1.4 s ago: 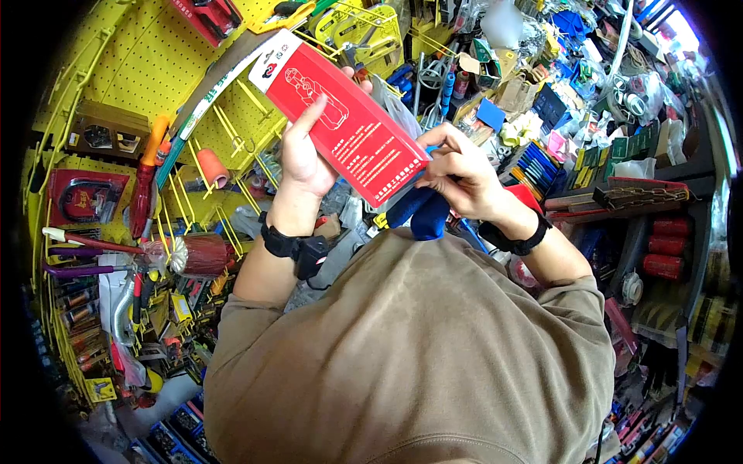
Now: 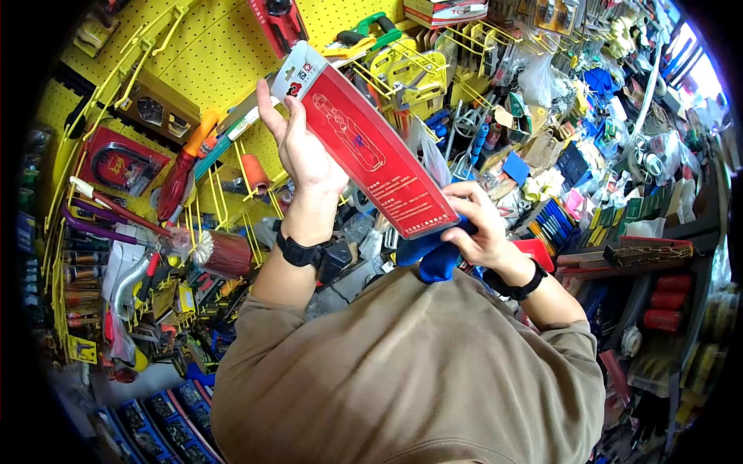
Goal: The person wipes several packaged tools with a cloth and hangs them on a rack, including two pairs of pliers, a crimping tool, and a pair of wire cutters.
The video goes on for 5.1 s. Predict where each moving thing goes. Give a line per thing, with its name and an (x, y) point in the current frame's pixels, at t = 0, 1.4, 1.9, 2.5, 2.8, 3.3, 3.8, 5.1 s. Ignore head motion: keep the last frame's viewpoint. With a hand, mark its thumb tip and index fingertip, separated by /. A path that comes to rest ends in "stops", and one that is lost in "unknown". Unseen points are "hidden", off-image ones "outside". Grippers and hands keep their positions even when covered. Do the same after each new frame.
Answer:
crimping tool in red card package: (363, 144) (406, 173) (467, 258) (467, 242) (481, 215) (490, 206) (476, 201) (448, 176)
blue cloth: (433, 249) (476, 213) (485, 179) (484, 168) (526, 162) (517, 137) (461, 257) hidden
left hand: (285, 96)/(276, 78) (367, 129)/(409, 123) (436, 191)/(470, 182) (467, 214)/(456, 174) (477, 239)/(474, 172) (452, 195)/(488, 171) (447, 163)/(478, 162) (392, 190)/(426, 158)
right hand: (440, 238)/(440, 195) (518, 234)/(507, 209) (482, 161)/(486, 117) (510, 142)/(498, 143) (542, 150)/(527, 137) (528, 146)/(538, 127) (483, 267)/(481, 258) (452, 197)/(442, 168)

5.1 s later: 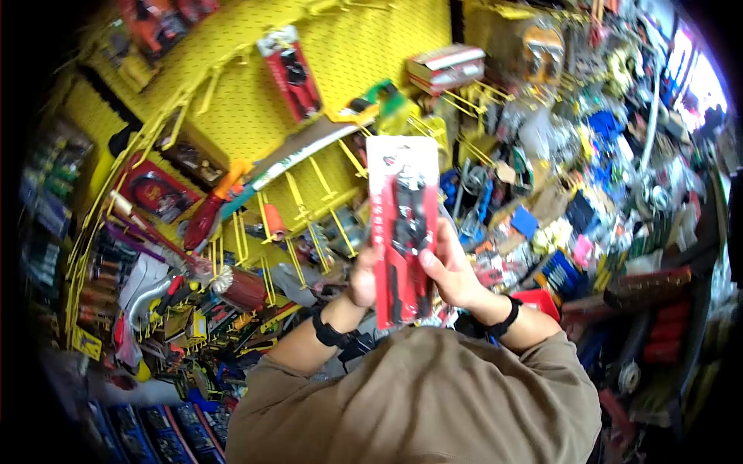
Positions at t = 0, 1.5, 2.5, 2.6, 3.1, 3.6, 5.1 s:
crimping tool in red card package: (404, 230) (317, 110) (302, 91) (300, 85) (300, 78) stops
left hand: (375, 241)/(406, 216) (347, 175)/(332, 157) (321, 139)/(311, 139) (317, 133)/(309, 135) (314, 118)/(304, 121) (325, 197)/(325, 188) (293, 122)/(309, 116)
right hand: (420, 247)/(416, 225) (318, 107)/(315, 102) (288, 35)/(299, 37) (287, 35)/(300, 32) (286, 33)/(304, 27) (438, 165)/(437, 161) (557, 251)/(555, 242)

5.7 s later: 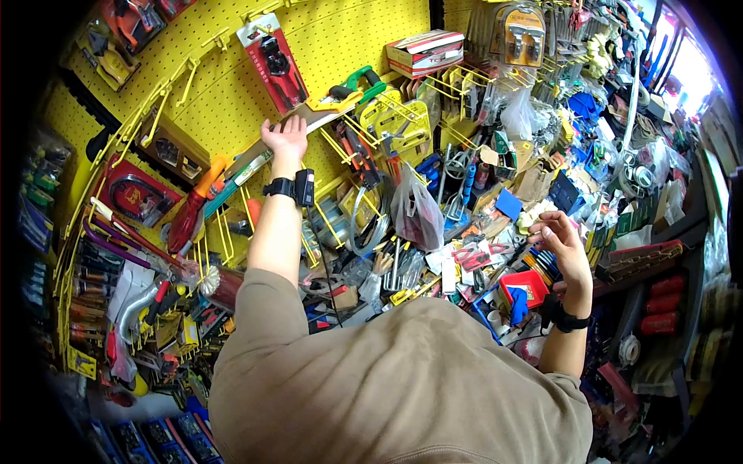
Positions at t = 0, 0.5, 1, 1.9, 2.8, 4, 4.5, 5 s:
blue cloth: (518, 304) (518, 304) (522, 297) (515, 302) (517, 294) (408, 303) (385, 300) (406, 283)
yellow-handled pliers in card package: (448, 273) (448, 273) (448, 273) (448, 273) (449, 272) (389, 238) (347, 241) (363, 229)
left hand: (266, 117)/(279, 120) (401, 199)/(409, 199) (454, 248)/(455, 249) (449, 280)/(442, 275) (449, 283)/(443, 282) (369, 252)/(359, 211) (313, 198)/(297, 175) (326, 175)/(319, 159)
right hand: (545, 225)/(541, 215) (586, 243)/(586, 242) (527, 293)/(535, 292) (513, 305)/(524, 307) (522, 297)/(525, 293) (407, 282)/(396, 266) (381, 309)/(370, 247) (394, 299)/(392, 224)

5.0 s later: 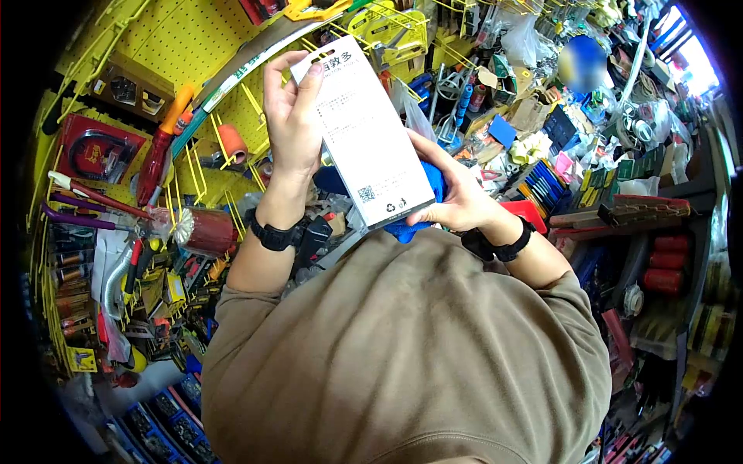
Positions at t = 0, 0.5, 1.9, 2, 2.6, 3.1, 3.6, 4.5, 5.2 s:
blue cloth: (416, 203) (419, 189) (415, 114) (451, 150) (413, 137) (384, 170) (400, 132) (435, 104) (408, 174)
yellow-handled pliers in card package: (362, 133) (353, 117) (369, 127) (379, 128) (383, 102) (369, 99) (360, 90) (386, 117) (308, 66)
left hand: (313, 66)/(303, 51) (277, 83)/(362, 50) (330, 74)/(390, 69) (334, 72)/(407, 67) (362, 79)/(404, 75) (332, 56)/(362, 54) (353, 74)/(396, 77) (389, 132)/(422, 141) (236, 77)/(318, 30)
right hand: (406, 224)/(402, 126) (405, 190)/(395, 119) (400, 182)/(386, 127) (446, 85)/(432, 74) (360, 174)/(381, 96) (379, 136)/(384, 117) (397, 126)/(391, 93) (444, 47)/(441, 52) (405, 152)/(382, 135)

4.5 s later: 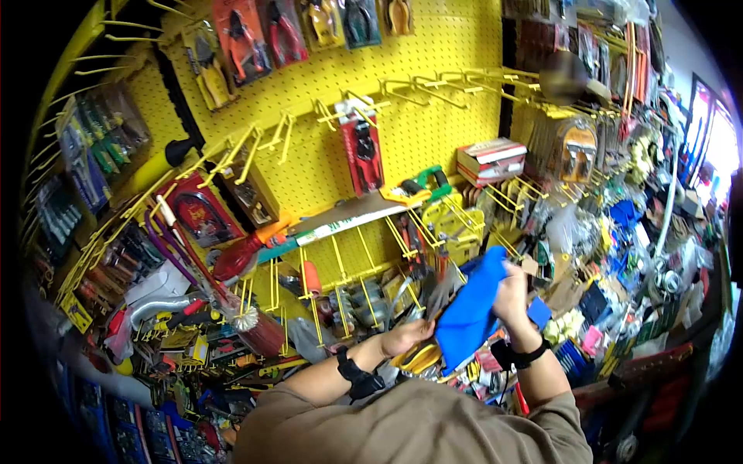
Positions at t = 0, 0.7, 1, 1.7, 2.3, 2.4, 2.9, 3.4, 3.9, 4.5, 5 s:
blue cloth: (470, 307) (439, 354) (519, 319) (565, 191) (292, 329) (287, 327) (262, 321) (249, 310) (276, 301) (332, 289) (361, 247)
yellow-handled pliers in card package: (435, 311) (398, 276) (347, 267) (247, 257) (218, 223) (218, 222) (216, 205) (200, 209) (228, 198) (304, 167) (388, 52)
left hand: (434, 323)/(455, 332) (356, 270)/(408, 252) (291, 267)/(354, 233) (196, 260)/(262, 223) (172, 225)/(224, 177) (174, 231)/(229, 185) (233, 270)/(233, 236) (222, 265)/(215, 235) (252, 259)/(244, 223) (317, 234)/(306, 208) (339, 228)/(333, 221)
right hand: (485, 266)/(482, 269) (441, 340)/(429, 327) (524, 305)/(502, 297) (594, 169)/(561, 146) (190, 254)/(210, 202) (197, 247)/(217, 205) (208, 219)/(223, 175) (207, 197)/(213, 170) (241, 161)/(248, 172) (307, 188)/(326, 139) (398, 49)/(402, 36)

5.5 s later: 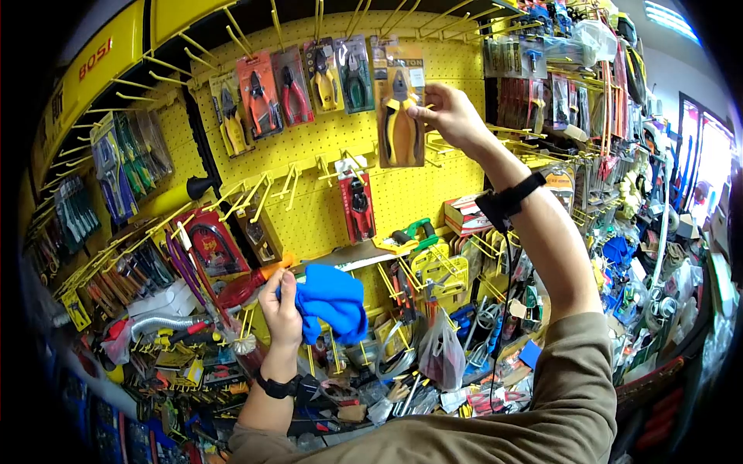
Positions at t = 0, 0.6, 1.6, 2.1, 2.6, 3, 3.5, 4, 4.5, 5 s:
blue cloth: (331, 302) (353, 272) (344, 237) (345, 238) (345, 234) (339, 232) (334, 239) (443, 321) (514, 387) (510, 426)
yellow-handled pliers in card package: (402, 111) (464, 101) (426, 40) (419, 42) (407, 60) (390, 68) (365, 75) hidden hidden hidden
left hand: (290, 270)/(295, 288) (337, 223)/(326, 216) (343, 173)/(339, 169) (341, 175)/(339, 171) (340, 179)/(340, 173) (339, 181)/(338, 176) (336, 184)/(335, 171) (450, 318)/(454, 291) (515, 370)/(523, 369) (489, 415)/(497, 411)
right hand: (407, 105)/(411, 93) (472, 102)/(477, 85) (433, 30)/(442, 12) (427, 30)/(433, 15) (409, 50)/(416, 30) (393, 59)/(397, 41) (413, 49)/(415, 36) (465, 318)/(464, 305) (537, 397)/(549, 374) (524, 426)/(522, 434)

